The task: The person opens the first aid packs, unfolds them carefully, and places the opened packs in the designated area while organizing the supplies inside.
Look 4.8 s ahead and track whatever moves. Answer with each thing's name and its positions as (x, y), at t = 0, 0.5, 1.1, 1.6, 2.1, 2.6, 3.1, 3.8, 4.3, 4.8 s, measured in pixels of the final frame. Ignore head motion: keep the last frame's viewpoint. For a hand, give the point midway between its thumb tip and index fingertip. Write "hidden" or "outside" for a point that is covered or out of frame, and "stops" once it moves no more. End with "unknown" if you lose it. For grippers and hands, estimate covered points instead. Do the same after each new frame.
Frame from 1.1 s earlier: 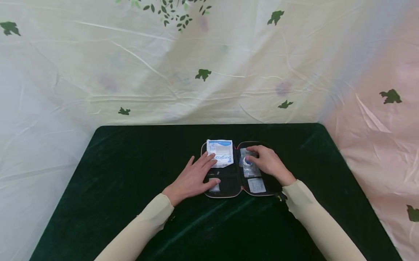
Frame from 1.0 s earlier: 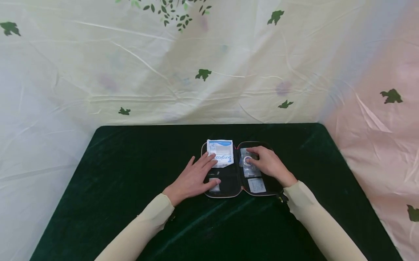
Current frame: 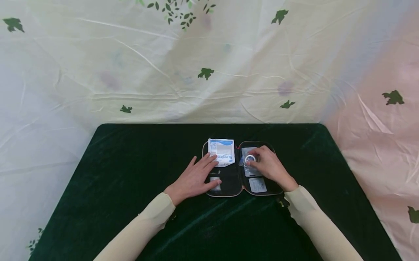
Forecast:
tape roll in clear wrapper: (250, 159) (244, 156) (239, 157) (235, 160) (231, 161) (229, 167) (228, 172) (229, 176) (230, 180) (230, 185)
right hand: (249, 158) (245, 153) (240, 152) (235, 152) (229, 153) (228, 158) (227, 159) (238, 168) stops

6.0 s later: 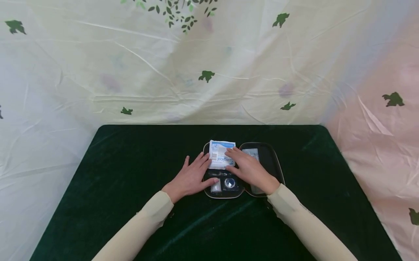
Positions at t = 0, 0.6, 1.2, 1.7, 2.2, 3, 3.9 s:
white and blue surgical dressing packet: (222, 154) (223, 157) (223, 157) (227, 160) (229, 163) (228, 169) (224, 171)
right hand: (226, 161) (222, 163) (223, 163) (228, 164) (231, 168) (231, 176) (226, 176)

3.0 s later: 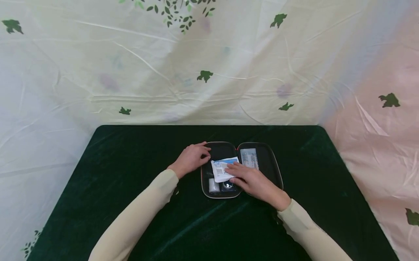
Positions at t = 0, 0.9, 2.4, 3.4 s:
white and blue surgical dressing packet: (225, 169) (221, 170) (219, 163) hidden
right hand: (229, 175) (223, 175) (222, 170) unknown

